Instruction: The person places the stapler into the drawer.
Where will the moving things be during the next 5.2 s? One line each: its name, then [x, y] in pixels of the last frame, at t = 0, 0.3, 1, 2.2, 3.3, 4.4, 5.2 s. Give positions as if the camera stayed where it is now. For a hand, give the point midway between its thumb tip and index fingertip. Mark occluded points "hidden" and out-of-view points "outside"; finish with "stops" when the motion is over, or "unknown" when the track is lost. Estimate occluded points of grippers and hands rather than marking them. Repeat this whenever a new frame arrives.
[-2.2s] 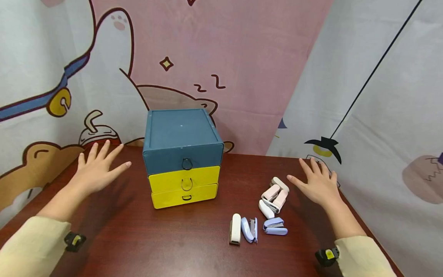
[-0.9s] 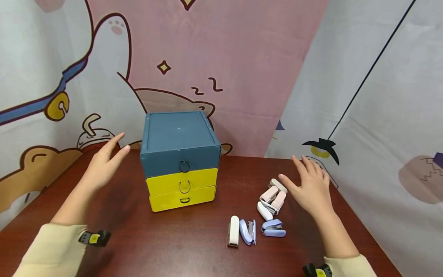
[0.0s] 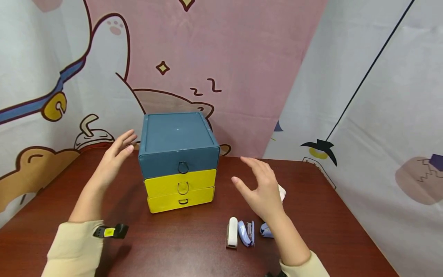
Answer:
blue drawer: [180, 162] [180, 162] [180, 162] [183, 177] [189, 201] stops
right hand: [242, 169] [223, 171] [191, 174] [192, 194] [199, 225] [260, 193] [289, 181]

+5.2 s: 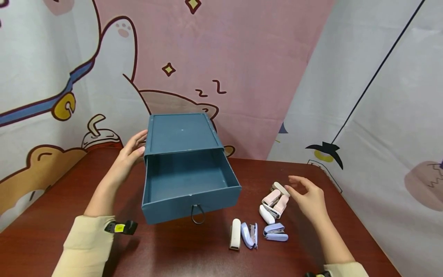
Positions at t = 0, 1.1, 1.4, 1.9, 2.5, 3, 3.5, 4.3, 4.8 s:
cream mini stapler: [281, 189] [280, 188] [280, 189] [280, 189] [282, 187] [282, 181] [276, 173] [257, 164] [236, 161]
right hand: [293, 183] [288, 188] [287, 189] [287, 189] [289, 185] [290, 177] [283, 170] [266, 161] [244, 158]

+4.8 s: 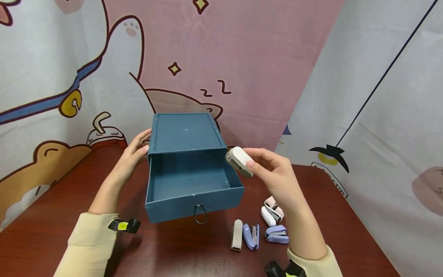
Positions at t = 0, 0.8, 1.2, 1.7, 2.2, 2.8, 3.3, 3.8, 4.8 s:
cream mini stapler: [240, 162] [213, 164] [210, 180] [213, 188] stops
right hand: [249, 159] [218, 162] [217, 166] [235, 162] [261, 169] [277, 180] [289, 189] [293, 196] [292, 205]

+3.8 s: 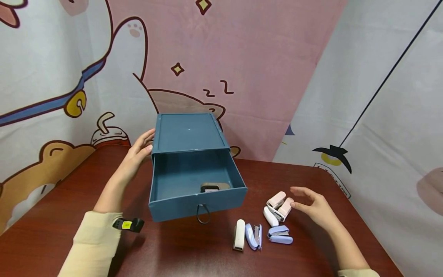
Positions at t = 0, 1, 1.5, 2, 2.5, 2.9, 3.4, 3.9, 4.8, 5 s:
pale pink mini stapler: [285, 208] [286, 210] [287, 209] [290, 201] [288, 190] [285, 182] [276, 170] [253, 160] [220, 157] [218, 160]
right hand: [295, 196] [294, 206] [296, 206] [298, 198] [299, 186] [297, 178] [287, 167] [264, 156] [227, 153] [224, 155]

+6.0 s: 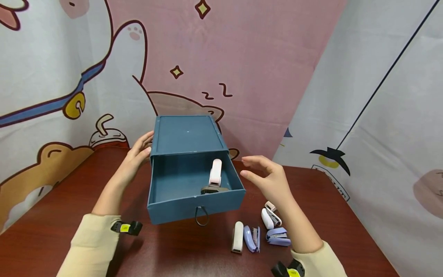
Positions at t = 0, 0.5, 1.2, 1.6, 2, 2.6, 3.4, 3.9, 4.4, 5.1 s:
pale pink mini stapler: [271, 205] [271, 205] [271, 205] [271, 205] [275, 202] [276, 206] [277, 194] [274, 185] [267, 176] [234, 162]
right hand: [247, 167] [265, 177] [279, 188] [281, 194] [281, 198] [281, 204] [283, 192] [280, 182] [274, 173] [239, 160]

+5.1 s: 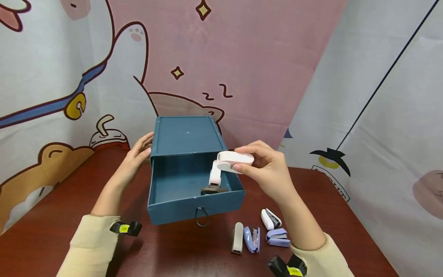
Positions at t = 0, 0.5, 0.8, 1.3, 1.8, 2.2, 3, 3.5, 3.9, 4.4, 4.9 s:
blue drawer: [197, 204] [197, 204] [197, 204] [197, 204] [197, 204] [197, 204] [197, 204] [197, 204] [196, 204] [196, 197] [192, 178]
pale pink mini stapler: [235, 162] [204, 159] [196, 164] [199, 184] stops
right hand: [240, 160] [208, 157] [200, 162] [199, 168] [205, 163] [215, 171] [221, 203] [209, 224] [206, 228] [204, 218] [199, 195]

